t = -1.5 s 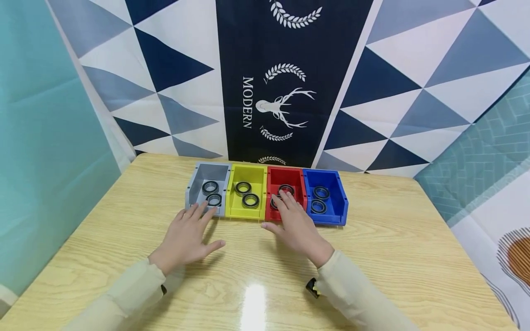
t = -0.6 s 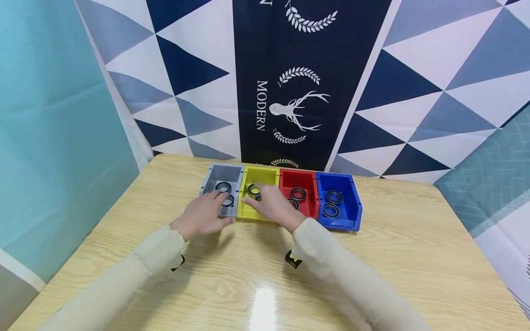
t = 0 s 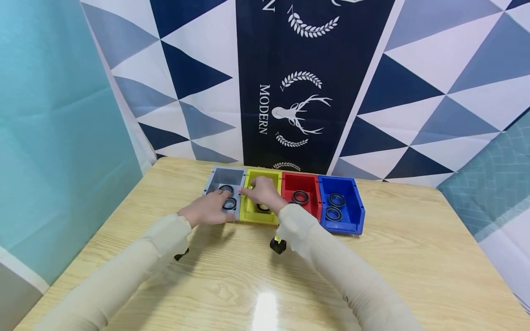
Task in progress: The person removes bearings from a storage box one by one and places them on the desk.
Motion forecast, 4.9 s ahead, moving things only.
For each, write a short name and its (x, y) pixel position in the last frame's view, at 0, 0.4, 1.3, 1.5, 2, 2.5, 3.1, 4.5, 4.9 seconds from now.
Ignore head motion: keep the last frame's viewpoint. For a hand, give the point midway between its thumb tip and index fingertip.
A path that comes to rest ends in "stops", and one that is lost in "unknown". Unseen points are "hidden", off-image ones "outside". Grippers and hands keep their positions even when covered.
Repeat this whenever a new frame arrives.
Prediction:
left hand: (242, 203) (238, 203) (240, 199) (241, 199) (240, 205) (240, 205) (241, 203) (241, 191) (239, 192)

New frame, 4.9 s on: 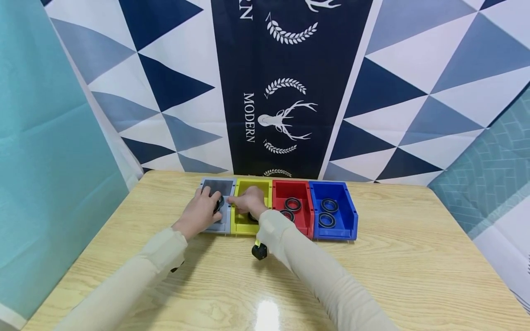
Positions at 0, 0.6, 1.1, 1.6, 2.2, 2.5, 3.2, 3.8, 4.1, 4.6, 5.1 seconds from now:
black and silver ring bearing: (216, 206) (214, 211) (208, 221) (200, 234) (183, 246) (181, 246) (178, 246) stops
left hand: (229, 204) (229, 210) (223, 220) (213, 234) (198, 247) (195, 250) (192, 251) (193, 253) (194, 253) (202, 248) (221, 197)

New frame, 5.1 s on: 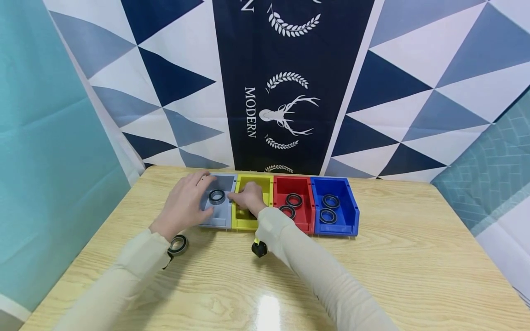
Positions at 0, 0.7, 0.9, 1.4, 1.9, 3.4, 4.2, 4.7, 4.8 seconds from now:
left hand: (222, 192) (230, 190) (233, 191) (236, 195) stops

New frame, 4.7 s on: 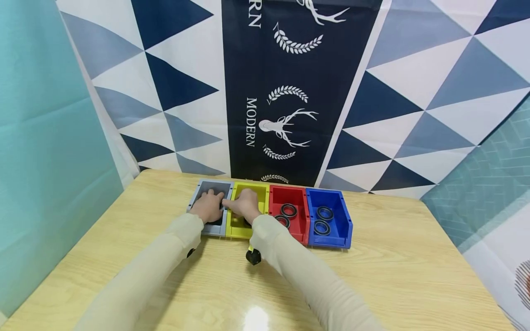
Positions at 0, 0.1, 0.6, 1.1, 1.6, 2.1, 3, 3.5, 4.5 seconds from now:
black and silver ring bearing: hidden hidden hidden (218, 207) (210, 211) (204, 219) (197, 247) (193, 253) (193, 252)
left hand: (232, 200) (231, 201) (232, 203) (231, 203) (224, 211) (220, 220) (216, 250) (211, 256) (210, 255)

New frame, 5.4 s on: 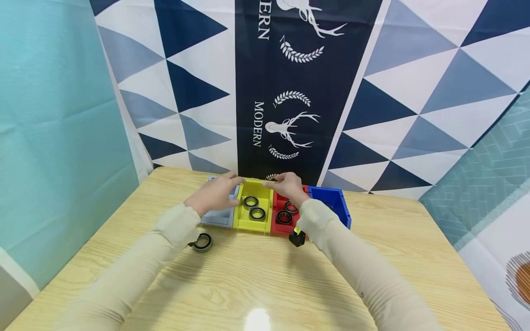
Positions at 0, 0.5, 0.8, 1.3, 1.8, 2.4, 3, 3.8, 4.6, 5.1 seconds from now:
black and silver ring bearing: (258, 213) (258, 213) (258, 213) (258, 213) (262, 212) (261, 212) (258, 210) (255, 207) (242, 217) (237, 231)
left hand: (252, 194) (264, 188) (266, 194) (272, 209) (272, 215) (273, 216) (271, 218) (271, 205) (258, 215) (253, 232)
right hand: (279, 182) (281, 199) (278, 202) stops

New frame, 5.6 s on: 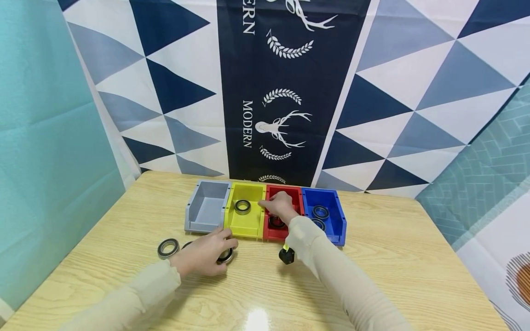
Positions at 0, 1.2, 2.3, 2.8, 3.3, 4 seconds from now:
left hand: (239, 256) (238, 250) (238, 205) stops
right hand: (271, 207) (271, 206) (271, 196) (252, 205) (246, 204) (245, 211)

